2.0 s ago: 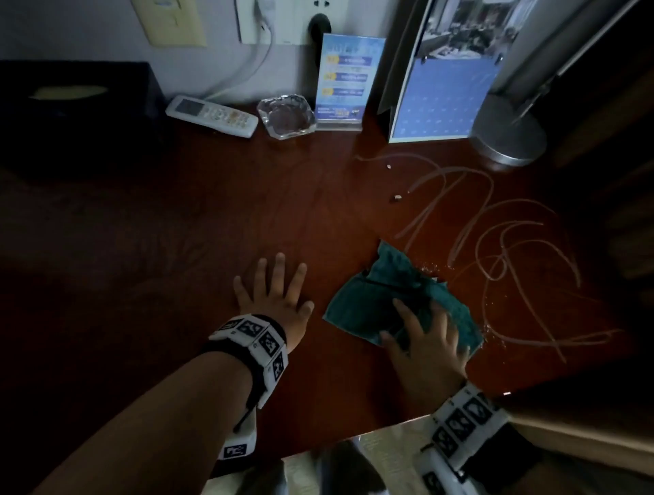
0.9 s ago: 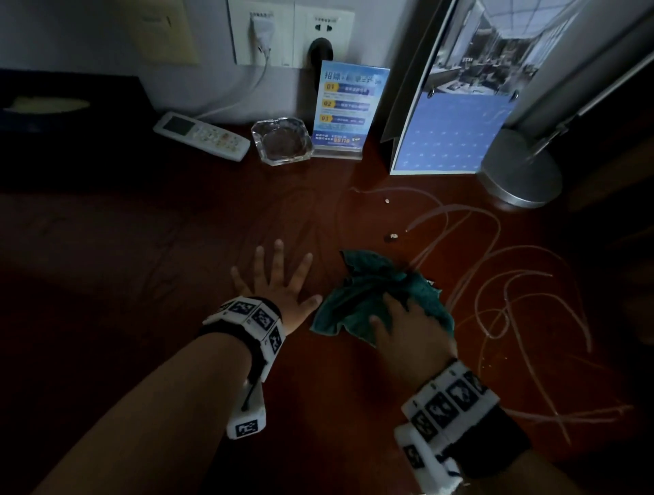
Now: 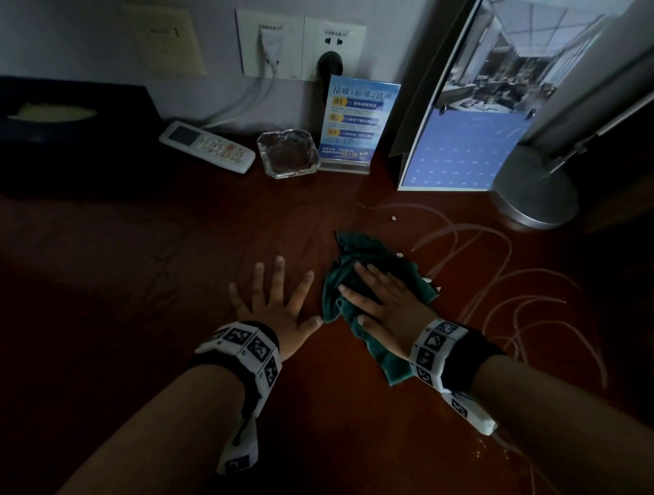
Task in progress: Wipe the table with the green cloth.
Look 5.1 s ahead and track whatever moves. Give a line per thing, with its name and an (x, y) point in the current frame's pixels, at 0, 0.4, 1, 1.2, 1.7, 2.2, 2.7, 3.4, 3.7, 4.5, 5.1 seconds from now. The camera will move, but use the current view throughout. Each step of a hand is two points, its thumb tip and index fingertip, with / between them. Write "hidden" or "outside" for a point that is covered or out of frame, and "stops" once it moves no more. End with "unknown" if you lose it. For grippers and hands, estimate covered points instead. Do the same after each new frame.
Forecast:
green cloth: (376, 296) (372, 274) (365, 266) (364, 251) (384, 242) (418, 241) (436, 242) (448, 292) (448, 310) (460, 377) (481, 395)
left hand: (322, 315)/(309, 270) (322, 316)/(309, 271) (323, 317)/(310, 271) (323, 317)/(310, 271) (324, 317)/(311, 270) (328, 318)/(310, 271) (324, 318)/(310, 270) (325, 316)/(310, 270) (325, 316)/(310, 270) (373, 356)/(364, 314) (375, 355)/(364, 313)
right hand: (359, 316)/(342, 281) (350, 284)/(343, 256) (348, 271)/(328, 234) (347, 261)/(331, 217) (366, 242)/(376, 199) (401, 242)/(425, 203) (406, 264)/(417, 217) (400, 312)/(432, 260) (398, 333)/(432, 278) (418, 429)/(432, 344) (441, 401)/(459, 353)

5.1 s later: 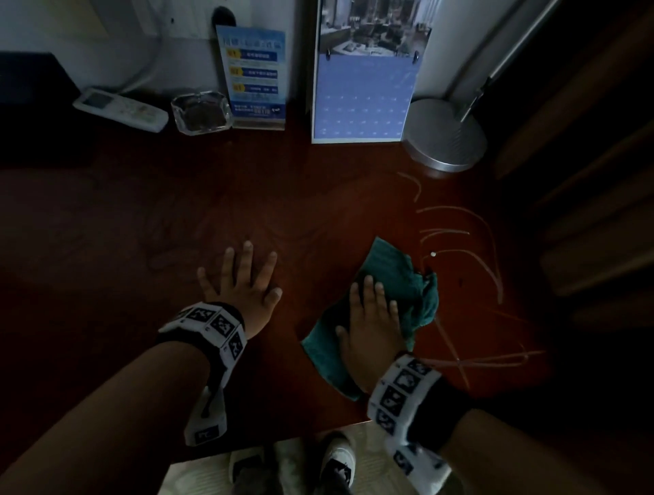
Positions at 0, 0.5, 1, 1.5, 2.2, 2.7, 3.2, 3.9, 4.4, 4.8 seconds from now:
green cloth: (376, 311) (389, 324) (411, 336) (425, 334) (464, 329) (459, 323) (463, 317) (459, 292) (454, 274) (457, 268)
left hand: (280, 285)/(272, 250) (280, 285)/(272, 250) (281, 282)/(272, 248) (334, 281)/(323, 248) stops
right hand: (339, 320)/(358, 277) (353, 347)/(357, 305) (386, 366)/(381, 325) (414, 384)/(410, 333) (470, 358)/(479, 335) (472, 357)/(511, 339) (470, 322)/(523, 315) (433, 302)/(493, 261) (430, 282)/(487, 247) (395, 269)/(467, 242)

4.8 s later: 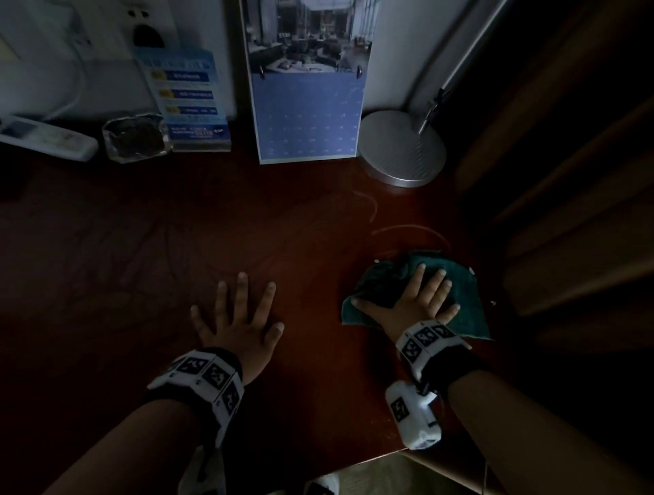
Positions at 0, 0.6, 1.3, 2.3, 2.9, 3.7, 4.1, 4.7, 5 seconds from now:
green cloth: (414, 294) (414, 272) (381, 257) (408, 256) (427, 276) (444, 311) (458, 328) (454, 336) (452, 346)
right hand: (349, 299)/(425, 264) (403, 302)/(381, 284) (335, 257)/(327, 211) (385, 248)/(397, 203) (412, 276)/(444, 231) (422, 306)/(485, 283) (515, 293)/(507, 300) (499, 380)/(478, 350) (464, 397)/(457, 339)

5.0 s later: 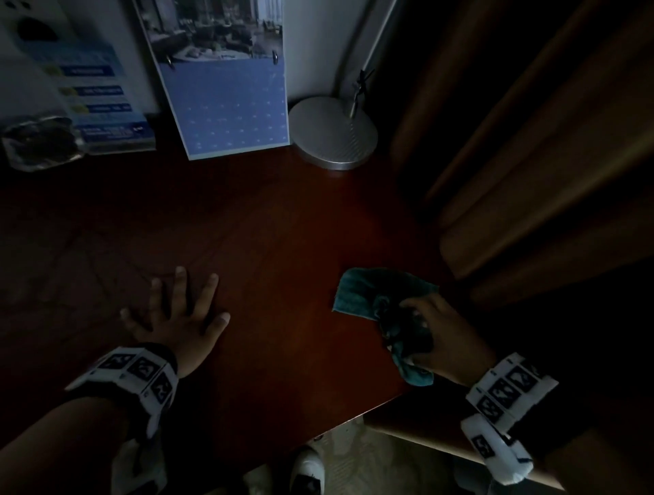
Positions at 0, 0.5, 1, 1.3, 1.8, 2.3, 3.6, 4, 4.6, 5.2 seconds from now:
green cloth: (394, 314) (375, 303) (363, 315) (357, 317) (341, 301) (344, 295) (318, 300) (381, 301) (197, 359) (202, 371)
left hand: (230, 310)/(213, 272) (230, 309)/(212, 272) (230, 310)/(213, 272) (230, 310)/(213, 272) (230, 310)/(214, 272) (231, 310)/(214, 272) (231, 309)/(214, 271) (230, 309)/(215, 271) (162, 370)/(179, 319) (180, 396)/(193, 347)
right hand: (409, 359)/(398, 307) (335, 361)/(358, 291) (374, 352)/(373, 269) (345, 367)/(348, 265) (293, 312)/(313, 258) (314, 290)/(313, 275) (320, 322)/(308, 305) (378, 321)/(377, 290) (180, 396)/(184, 334) (196, 404)/(210, 363)

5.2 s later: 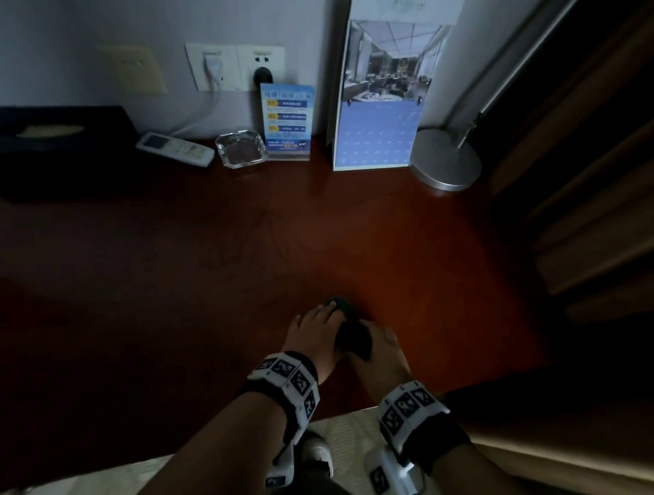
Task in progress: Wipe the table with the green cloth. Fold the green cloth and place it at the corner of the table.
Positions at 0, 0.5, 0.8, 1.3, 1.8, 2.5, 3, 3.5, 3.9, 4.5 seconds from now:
green cloth: (348, 327) (260, 337) (136, 342) outside outside outside outside outside outside outside
left hand: (340, 339)/(346, 307) (256, 340)/(251, 316) (122, 319)/(136, 327) outside outside outside outside outside outside outside
right hand: (352, 346)/(357, 321) (271, 355)/(262, 346) (151, 356)/(123, 347) outside outside outside outside outside outside outside

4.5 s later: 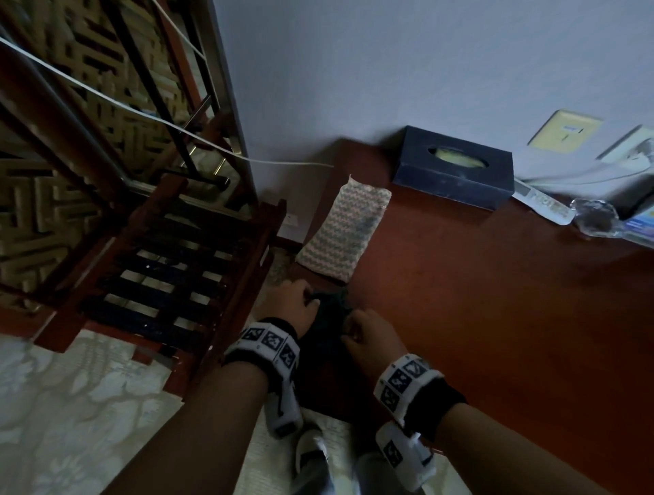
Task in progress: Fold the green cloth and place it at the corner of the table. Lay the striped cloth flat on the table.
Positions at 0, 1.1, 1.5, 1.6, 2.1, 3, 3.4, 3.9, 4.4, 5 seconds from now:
green cloth: (327, 318) (318, 312) (319, 315) (317, 320) (325, 315) (338, 348) (338, 348) hidden hidden hidden
striped cloth: (345, 229) (345, 229) (345, 229) (345, 229) (345, 229) (389, 242) (445, 262) (542, 268) (525, 241) (495, 187)
left hand: (318, 299)/(307, 298) (303, 340)/(309, 324) (292, 336)/(300, 324) (281, 343)/(293, 333) (322, 326)/(321, 293) (372, 253)/(366, 245) (466, 261)/(479, 263) (506, 216)/(496, 229) (459, 191)/(470, 193) (433, 163)/(440, 166)
right hand: (345, 332)/(348, 325) (340, 308)/(322, 284) (348, 320)/(337, 295) (352, 316)/(337, 300) (353, 297)/(349, 289) (397, 279)/(396, 261) (465, 278)/(459, 246) (539, 262)/(553, 249) (575, 258)/(598, 247) (576, 203)/(560, 190)

